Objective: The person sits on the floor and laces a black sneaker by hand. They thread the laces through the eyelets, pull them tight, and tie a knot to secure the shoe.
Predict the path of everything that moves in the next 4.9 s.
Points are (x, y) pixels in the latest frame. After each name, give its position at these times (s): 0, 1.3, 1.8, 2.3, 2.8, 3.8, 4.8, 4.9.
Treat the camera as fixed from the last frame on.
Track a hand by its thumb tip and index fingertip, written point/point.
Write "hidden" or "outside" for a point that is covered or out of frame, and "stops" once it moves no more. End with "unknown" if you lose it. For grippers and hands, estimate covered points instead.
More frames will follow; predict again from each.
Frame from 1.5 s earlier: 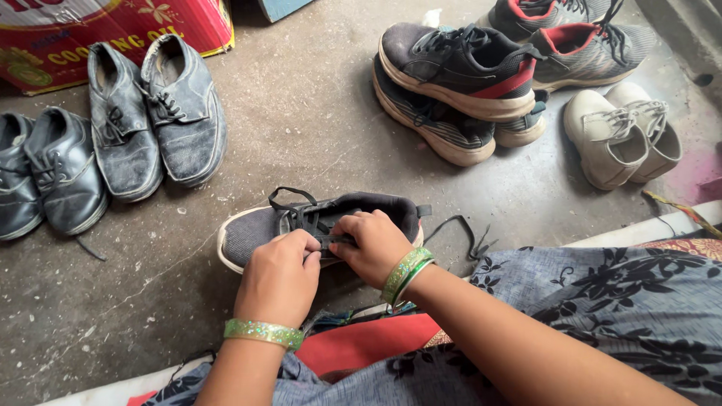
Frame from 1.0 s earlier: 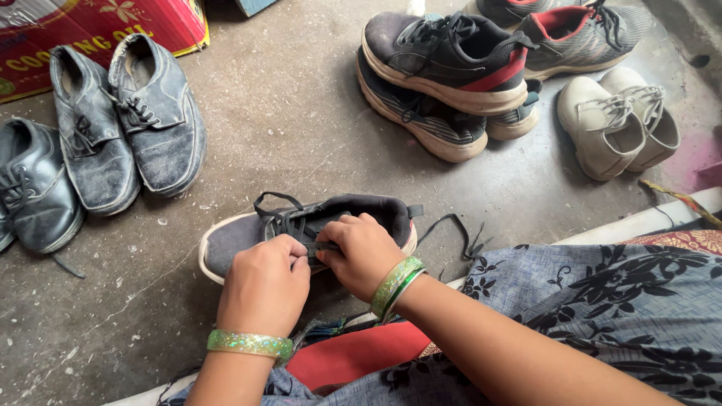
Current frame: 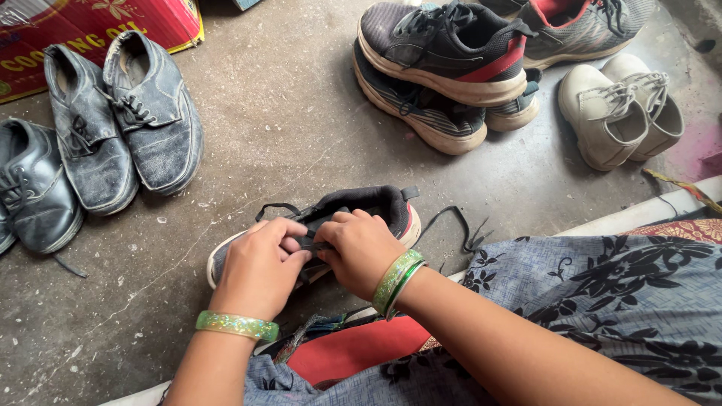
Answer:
black sneaker with red heel and cream sole: (312, 239) (286, 304) (298, 310) (304, 275) (317, 266) (304, 293) (307, 282) (308, 279)
black shoelace: (298, 231) (236, 252) (248, 268) (258, 254) (286, 244) (267, 240) (198, 294) (202, 302)
left hand: (305, 255)/(301, 236) (147, 180)/(157, 184) (127, 165)/(133, 169) (197, 186)/(182, 185) (272, 230)/(256, 229) (227, 188)/(224, 201) (91, 167)/(118, 176) (115, 166)/(140, 174)
right hand: (322, 256)/(322, 248) (313, 313)/(308, 298) (303, 338)/(307, 310) (311, 296)/(326, 281) (318, 289)/(334, 276) (307, 315)/(318, 293) (321, 264)/(317, 247) (323, 256)/(326, 246)

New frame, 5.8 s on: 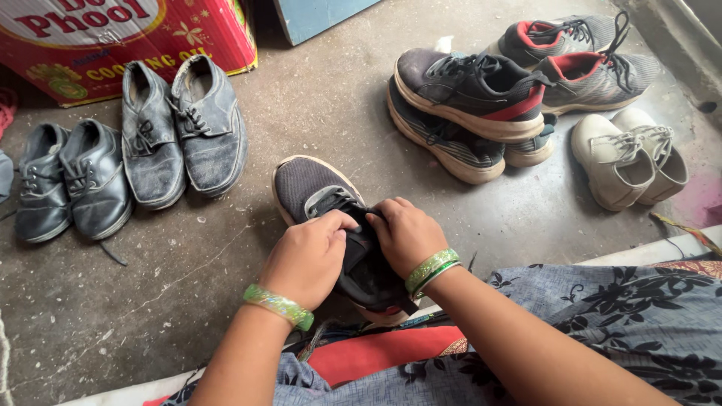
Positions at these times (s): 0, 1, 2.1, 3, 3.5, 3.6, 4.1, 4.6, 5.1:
black sneaker with red heel and cream sole: (344, 239) (348, 238) (338, 242) (331, 244) (333, 243) (340, 248) (346, 237) (342, 237) (315, 268)
black shoelace: (338, 208) (343, 206) (350, 213) (349, 228) (351, 224) (351, 223) (352, 219) (323, 221) (270, 225)
left hand: (344, 229)/(353, 224) (347, 238)/(338, 228) (349, 222)/(343, 208) (342, 221)/(339, 222) (353, 217)/(354, 208) (353, 214)/(349, 208) (349, 223)/(351, 210) (349, 194)/(348, 195) (92, 120)/(116, 140)
right hand: (370, 217)/(380, 218) (369, 214)/(378, 216) (365, 216)/(371, 214) (352, 234)/(357, 227) (362, 241)/(356, 227) (368, 240)/(357, 232) (369, 243)/(358, 231) (364, 259)/(357, 206) (383, 264)/(355, 237)

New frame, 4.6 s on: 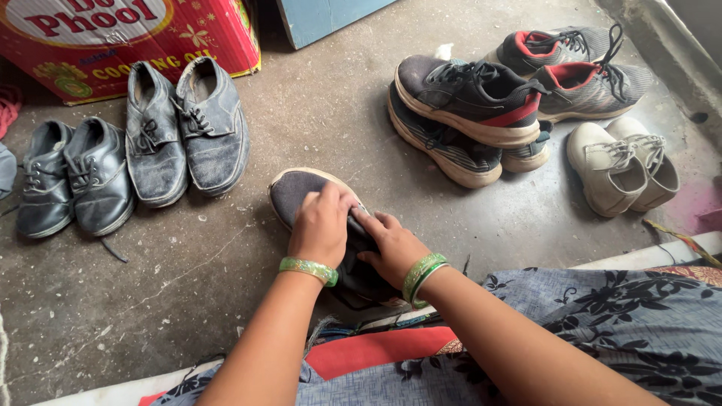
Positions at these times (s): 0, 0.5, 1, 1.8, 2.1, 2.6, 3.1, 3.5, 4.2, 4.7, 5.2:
black sneaker with red heel and cream sole: (342, 237) (315, 267) (327, 278) (336, 276) (337, 280) (337, 278) (335, 275) (342, 271) (347, 263) (321, 224) (351, 194)
black shoelace: (324, 220) (274, 221) (302, 268) (327, 246) (315, 250) (270, 226) (330, 243) (335, 244) (336, 239) (287, 190) (313, 199)
left hand: (350, 194)/(349, 195) (108, 118)/(130, 137) (291, 197)/(283, 190) (321, 229)/(317, 227) (300, 220)/(289, 215) (110, 129)/(112, 132) (300, 215)/(299, 207) (319, 255)/(312, 248) (326, 193)/(334, 208) (164, 140)/(186, 149) (252, 189)/(267, 188)
right hand: (363, 259)/(357, 207) (382, 264)/(355, 238) (392, 254)/(371, 237) (370, 253)/(348, 247) (365, 252)/(347, 243) (362, 295)/(364, 270) (360, 282)/(366, 267) (366, 275)/(367, 257) (372, 273)/(372, 252) (366, 213)/(375, 203) (384, 199)/(392, 189)

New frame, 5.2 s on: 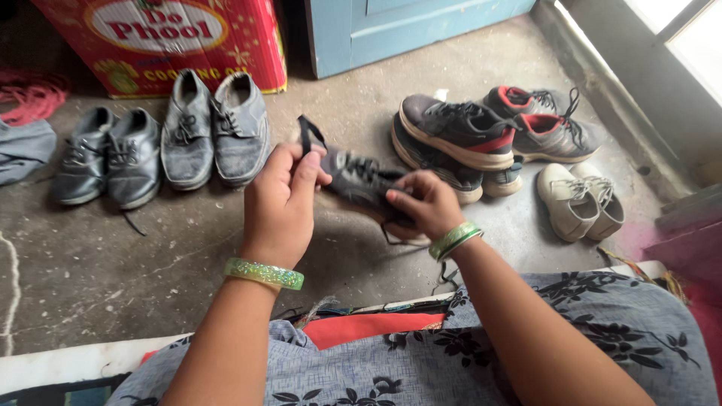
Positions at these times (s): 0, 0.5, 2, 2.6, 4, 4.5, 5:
black sneaker with red heel and cream sole: (363, 189) (344, 292) (359, 244) (364, 235) (439, 130) (374, 205) (362, 196)
black shoelace: (352, 166) (337, 283) (357, 251) (387, 230) (454, 155) (370, 205) (371, 204)
left hand: (314, 151)/(320, 155) (291, 227)/(276, 210) (331, 240)/(329, 263) (353, 217)/(350, 254) (368, 226)/(364, 225) (344, 210)/(343, 203) (391, 230)/(375, 242)
right hand: (390, 195)/(396, 189) (374, 293)/(377, 277) (375, 254)/(390, 222) (398, 226)/(405, 217) (487, 165)/(494, 146) (403, 209)/(408, 183) (415, 202)/(417, 183)

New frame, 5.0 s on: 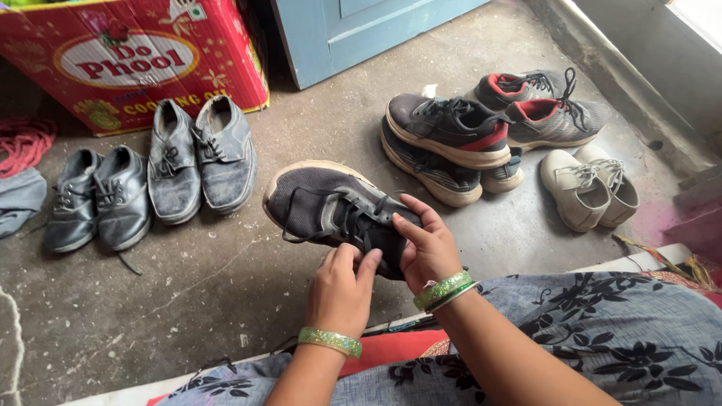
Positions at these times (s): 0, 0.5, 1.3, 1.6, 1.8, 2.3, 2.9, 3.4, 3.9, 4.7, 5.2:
black sneaker with red heel and cream sole: (344, 217) (349, 217) (355, 230) (359, 233) (364, 228) (357, 240) (360, 241) (360, 239) (360, 238) (342, 249) (324, 240)
black shoelace: (352, 226) (371, 231) (355, 240) (354, 247) (360, 247) (358, 245) (367, 248) (364, 243) (361, 248) (359, 250) (347, 246)
left hand: (374, 252)/(361, 265) (387, 273)/(376, 284) (344, 241)/(331, 246) (344, 241)/(340, 252) (349, 246)/(349, 257) (346, 243)/(348, 261) (353, 250)/(360, 275) (361, 258)/(368, 262) (356, 251)/(356, 277) (358, 255)/(353, 281) (334, 243)/(330, 262)
right hand: (399, 218)/(400, 196) (405, 218)/(409, 197) (364, 247)/(389, 207) (359, 254)/(394, 203) (370, 246)/(404, 188) (365, 249)/(389, 204) (380, 248)/(389, 217) (387, 243)/(399, 207) (377, 250)/(386, 213) (359, 244)/(387, 224) (363, 253)/(383, 223)

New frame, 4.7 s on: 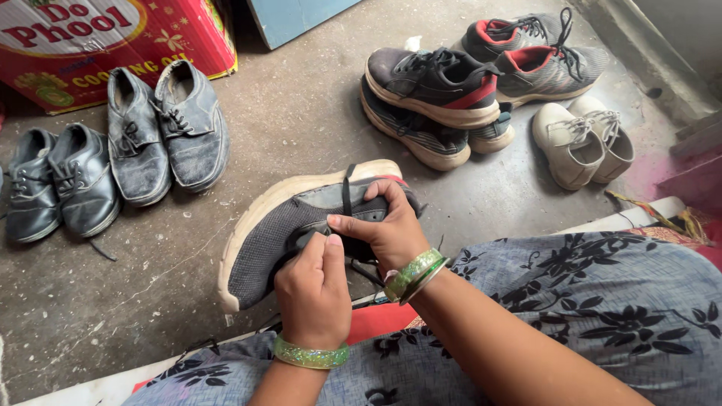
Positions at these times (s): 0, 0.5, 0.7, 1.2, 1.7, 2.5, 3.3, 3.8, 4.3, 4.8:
black sneaker with red heel and cream sole: (318, 228) (300, 218) (341, 232) (365, 217) (374, 218) (378, 213) (371, 221) (373, 221) (367, 223) (364, 223)
black shoelace: (336, 229) (325, 224) (311, 222) (353, 219) (374, 223) (375, 232) (337, 222) (353, 209) (351, 210) (358, 214)
left hand: (335, 235)/(332, 263) (310, 222)/(307, 242) (350, 249)/(340, 263) (388, 244)/(383, 259) (383, 241)/(367, 261) (403, 257)/(387, 274) (299, 213)/(287, 211) (353, 243)/(354, 228) (373, 247)/(354, 244) (386, 254)/(369, 262)
right hand: (337, 221)/(368, 197) (345, 229)/(365, 194) (336, 222)/(355, 149) (358, 184)/(369, 159) (365, 180)/(375, 158) (369, 176)/(381, 153) (370, 172)/(382, 153) (369, 171)/(381, 155) (361, 178)/(373, 157) (357, 181)/(371, 157)

